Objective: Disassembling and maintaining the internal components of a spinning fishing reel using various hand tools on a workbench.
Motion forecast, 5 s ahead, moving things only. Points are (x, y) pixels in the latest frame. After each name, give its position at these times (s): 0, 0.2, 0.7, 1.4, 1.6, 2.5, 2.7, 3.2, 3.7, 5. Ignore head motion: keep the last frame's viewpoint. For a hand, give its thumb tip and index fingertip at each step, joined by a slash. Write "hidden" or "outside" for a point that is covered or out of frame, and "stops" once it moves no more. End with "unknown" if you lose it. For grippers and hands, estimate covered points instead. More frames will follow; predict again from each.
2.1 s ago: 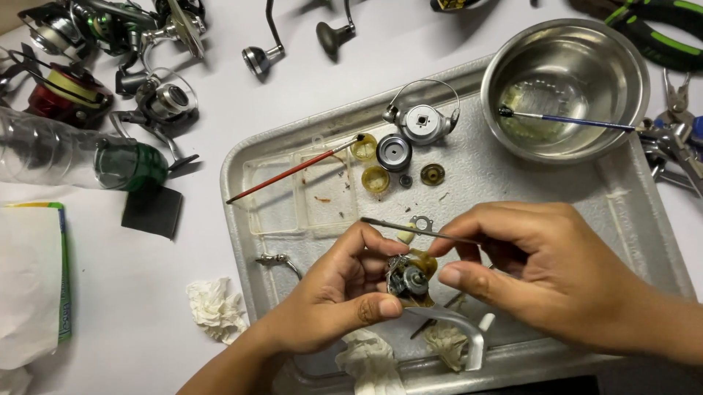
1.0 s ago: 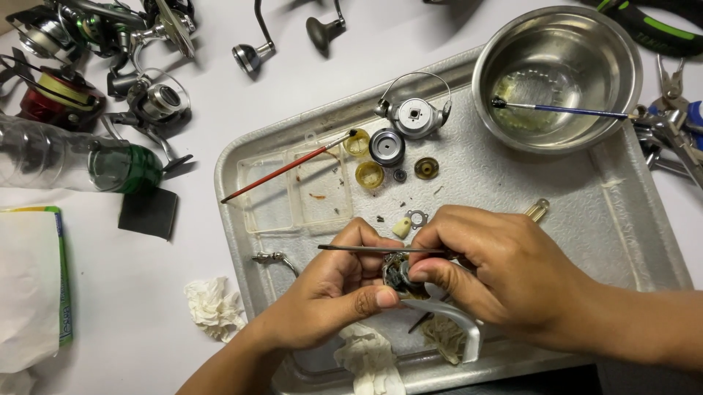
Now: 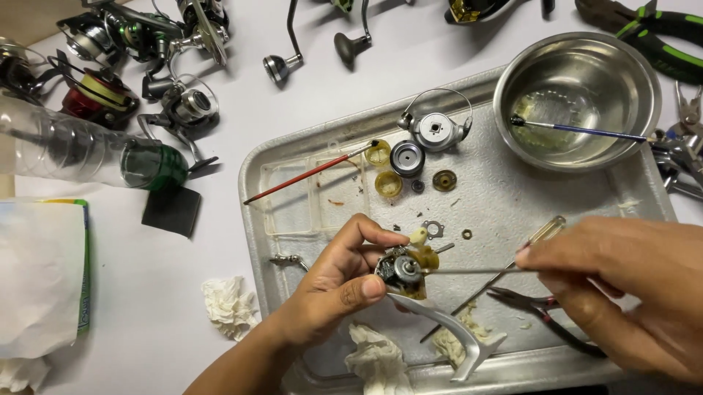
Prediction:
silver spinning reel body: (409, 285) (408, 284) (410, 286) (411, 281) (411, 277) (409, 268) (411, 273) (416, 287) (416, 284) (390, 259)
flathead screwdriver with dark red handle: (503, 270) (517, 292) (498, 291) (492, 283) (488, 286) (490, 229) (450, 231) (431, 255) (450, 202) (467, 256)
left hand: (380, 284)/(399, 247) (379, 284)/(397, 247) (383, 291)/(400, 251) (386, 285)/(392, 247) (389, 285)/(389, 243) (389, 278)/(379, 248) (396, 282)/(386, 254) (405, 291)/(396, 264) (399, 286)/(392, 258) (365, 269)/(395, 213)
right hand: (555, 281)/(519, 259) (559, 301)/(535, 276) (548, 304)/(509, 276) (538, 296)/(499, 268) outside/(498, 275) (513, 240)/(488, 222) (456, 252)/(445, 232) (424, 277)/(425, 274) (454, 229)/(455, 236) (495, 275)/(467, 253)

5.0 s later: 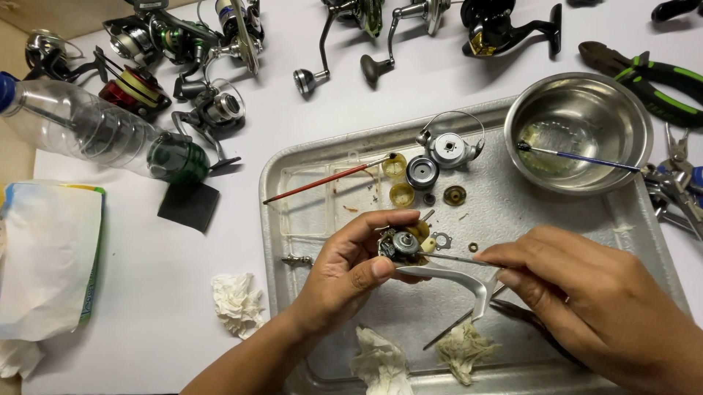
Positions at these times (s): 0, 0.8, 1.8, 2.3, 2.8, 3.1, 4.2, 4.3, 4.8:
silver spinning reel body: (411, 258) (414, 262) (359, 271) (354, 270) (350, 275) (353, 277) (342, 263) stops
flathead screwdriver with dark red handle: (479, 262) (480, 264) (421, 284) (417, 284) (416, 290) (417, 289) (419, 279) stops
left hand: (390, 264)/(416, 218) (398, 276)/(412, 239) (328, 246)/(340, 224) (324, 239)/(335, 223) (321, 245)/(331, 227) (327, 247)/(336, 233) (312, 234)/(326, 221) (312, 233)/(320, 219) (317, 236)/(325, 222)
right hand: (506, 280)/(478, 260) (504, 280)/(467, 261) (434, 300)/(415, 281) (428, 287)/(403, 285) (428, 298)/(412, 295) (433, 298)/(417, 297) (443, 301)/(429, 283) (448, 304)/(433, 284) (439, 298)/(424, 278)

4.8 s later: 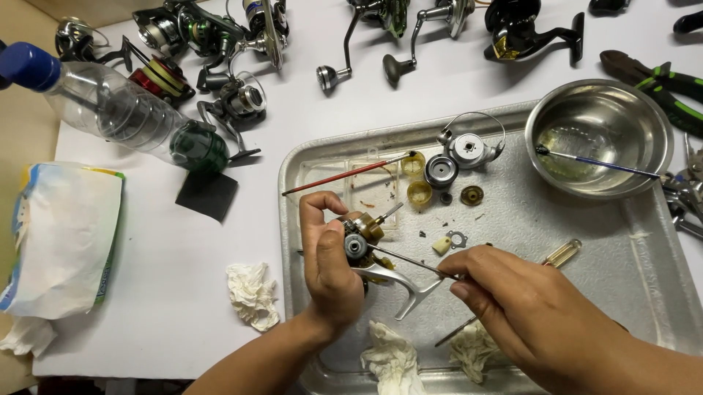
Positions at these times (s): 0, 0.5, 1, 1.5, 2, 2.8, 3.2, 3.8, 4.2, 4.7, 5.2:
silver spinning reel body: (366, 258) (364, 260) (365, 257) (373, 261) (385, 259) (390, 273) (389, 265) (429, 260) (439, 259) (459, 274) (461, 280)
flathead screwdriver with dark red handle: (439, 271) (426, 267) (423, 268) (441, 279) (508, 234) (390, 240) (391, 232) (442, 207) (452, 210) (478, 217) (477, 236)
left hand: (340, 227)/(347, 214) (338, 222)/(347, 212) (340, 218)/(346, 210) (351, 225)/(359, 217) (367, 215)/(378, 217) (382, 219)/(390, 230) (374, 211)/(398, 228) (432, 274)/(430, 219) (435, 273)/(426, 221) (451, 283)/(450, 239) (457, 286)/(449, 248)
right hand: (458, 291)/(443, 272) (448, 271)/(430, 281) (440, 272)/(425, 278) (458, 276)/(435, 292) (483, 267)/(478, 257) (398, 256)/(399, 242) (397, 251)/(397, 236) (439, 241)/(441, 239) (450, 241)/(448, 247) (479, 244)/(466, 250) (469, 258)/(460, 261)

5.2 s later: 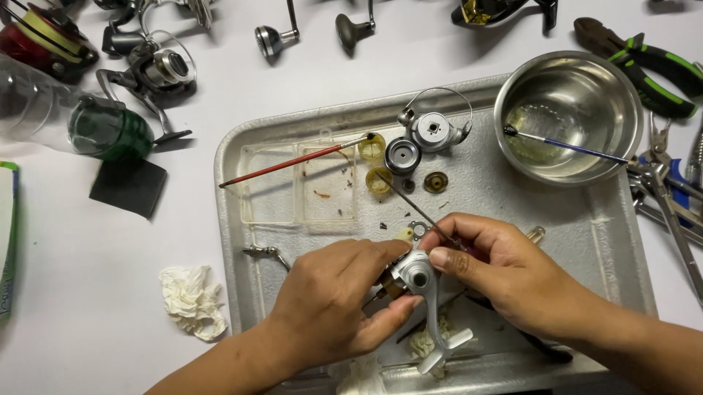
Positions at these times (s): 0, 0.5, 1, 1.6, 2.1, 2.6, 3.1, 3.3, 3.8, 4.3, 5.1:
silver spinning reel body: (421, 283) (419, 284) (419, 280) (378, 252) (375, 251) (380, 274) (385, 271) (387, 281) (376, 258) (373, 242) (365, 241)
flathead screwdriver with dark red handle: (439, 230) (436, 229) (445, 230) (522, 203) (497, 213) (490, 224) (476, 240) (468, 251) (488, 221) (504, 193) (464, 222)
left hand: (416, 296)/(408, 251) (417, 299)/(405, 259) (416, 293)/(418, 243) (380, 260)/(401, 214) (383, 257)/(394, 212) (390, 288)/(405, 242) (388, 283)/(413, 255) (392, 292)/(423, 268) (369, 269)/(407, 240) (367, 249)/(366, 218) (377, 248)/(354, 205)
right hand: (430, 255)/(421, 258) (428, 260)/(426, 268) (429, 261)/(430, 264) (541, 215)/(499, 200) (516, 219)/(500, 212) (519, 210)/(501, 208) (509, 227)/(481, 228) (506, 237)/(472, 243) (521, 210)/(496, 210) (525, 195)/(499, 191) (439, 270)/(453, 275)

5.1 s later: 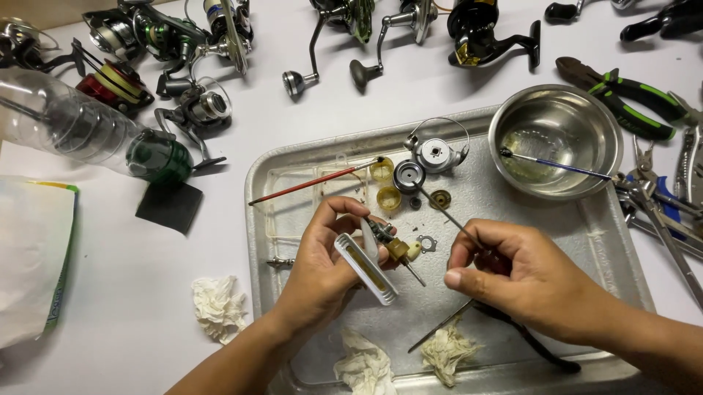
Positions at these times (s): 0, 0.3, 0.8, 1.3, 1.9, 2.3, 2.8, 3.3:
silver spinning reel body: (377, 248) (375, 251) (393, 270) (411, 299) (395, 267) (371, 271) (381, 270) (396, 275)
flathead screwdriver with dark red handle: (462, 229) (456, 230) (482, 229) (481, 239) (476, 206) (488, 220) (437, 299) (429, 302)
left hand: (387, 254)/(366, 217) (389, 260)/(353, 226) (410, 286)/(384, 241) (407, 318)/(432, 255) (411, 308)/(399, 235) (381, 316)/(386, 232) (412, 311)/(396, 231) (420, 304)/(393, 240)
right hand: (444, 276)/(457, 281) (430, 265)/(443, 274) (448, 255)/(455, 259) (451, 261)/(456, 271) (488, 218)/(474, 215) (508, 229)/(506, 230) (449, 288)/(449, 289) (458, 273)/(438, 271)

